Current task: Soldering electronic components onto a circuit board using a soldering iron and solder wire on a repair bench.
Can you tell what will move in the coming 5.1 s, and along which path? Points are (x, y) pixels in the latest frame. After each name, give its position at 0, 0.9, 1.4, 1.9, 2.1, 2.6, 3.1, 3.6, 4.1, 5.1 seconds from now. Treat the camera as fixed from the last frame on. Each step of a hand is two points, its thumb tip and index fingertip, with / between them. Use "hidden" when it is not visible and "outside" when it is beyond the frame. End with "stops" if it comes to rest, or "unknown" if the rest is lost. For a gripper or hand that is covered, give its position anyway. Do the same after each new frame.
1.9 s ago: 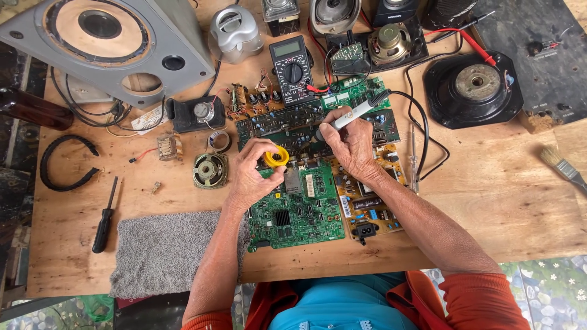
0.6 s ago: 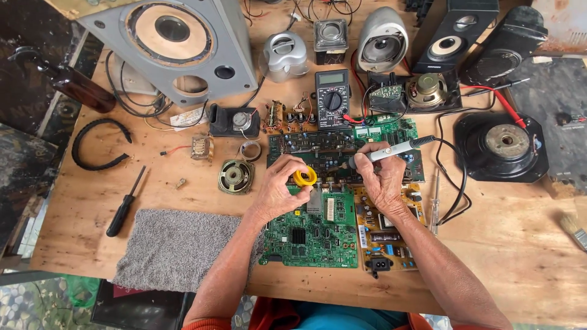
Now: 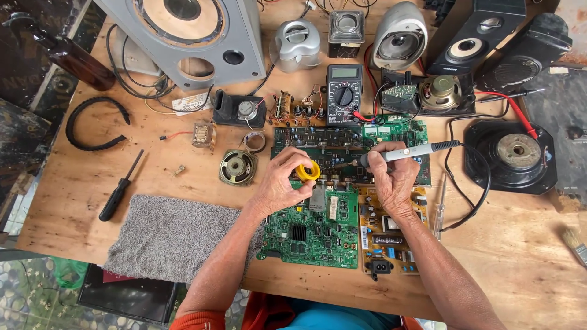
yellow solder wire spool: (308, 171) (309, 169) (310, 169) (311, 170) (310, 170) (311, 169) (310, 165) (314, 163) (333, 173) (326, 174)
grey corded soldering iron: (396, 155) (388, 162) (384, 167) (381, 167) (380, 167) (380, 168) (391, 164) (435, 164) (409, 183) (418, 183)
left hand: (309, 181)/(310, 168) (311, 181)/(312, 160) (311, 180)/(312, 161) (312, 180)/(313, 162) (313, 180)/(314, 162) (312, 180)/(314, 163) (313, 175)/(311, 158) (320, 175)/(315, 160) (338, 186)/(332, 170) (326, 186)/(323, 169)
right hand: (375, 152)/(376, 153) (362, 158)/(365, 154) (358, 162)/(361, 155) (356, 162)/(360, 157) (355, 162)/(359, 157) (357, 162)/(360, 157) (368, 156)/(368, 156) (382, 152)/(383, 152) (370, 166)/(365, 159) (375, 162)/(372, 165)

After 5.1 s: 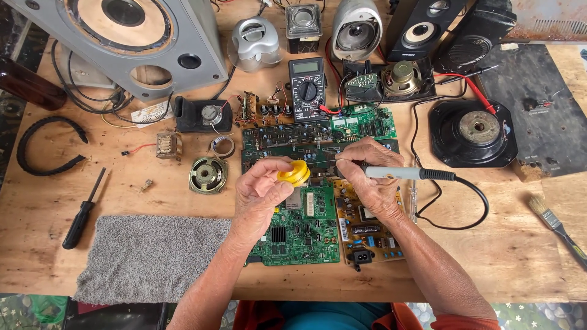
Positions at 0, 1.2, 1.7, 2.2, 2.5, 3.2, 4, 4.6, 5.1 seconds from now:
yellow solder wire spool: (293, 173) (257, 146) (256, 150) (264, 149) stops
grey corded soldering iron: (383, 172) (368, 127) (337, 119) (342, 109) (339, 111) (338, 113) (336, 115) (336, 116) (372, 113)
left hand: (294, 185)/(291, 169) (266, 153)/(257, 143) (264, 159)/(257, 148) (270, 157)/(263, 146) stops
right hand: (340, 156)/(338, 159) (328, 113)/(324, 124) (302, 127)/(304, 114) (312, 112)/(315, 111) (310, 114)/(312, 113) (308, 117)/(311, 115) (307, 117)/(310, 114) (307, 117)/(311, 114) (337, 121)/(339, 114)

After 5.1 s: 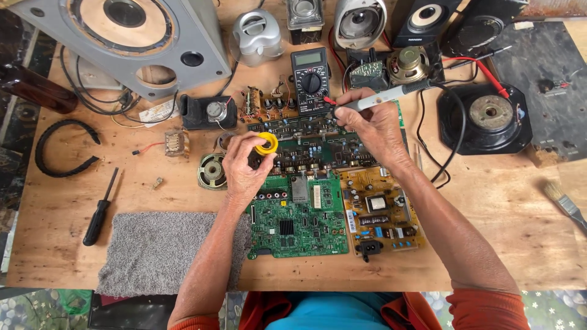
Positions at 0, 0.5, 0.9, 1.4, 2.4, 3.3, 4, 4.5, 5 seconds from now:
yellow solder wire spool: (266, 144) (265, 144) (268, 145) (314, 144) (341, 143) stops
grey corded soldering iron: (374, 100) (422, 116) (432, 138) (445, 136) (411, 148) (405, 150) stops
left hand: (272, 149)/(263, 142) (272, 151)/(263, 143) (276, 152)/(267, 144) (319, 152)/(318, 142) (343, 152)/(338, 146) stops
right hand: (339, 110)/(341, 103) (384, 116)/(390, 107) (394, 132)/(403, 124) (408, 129)/(415, 124) (383, 138)/(392, 130) (378, 141)/(387, 133) stops

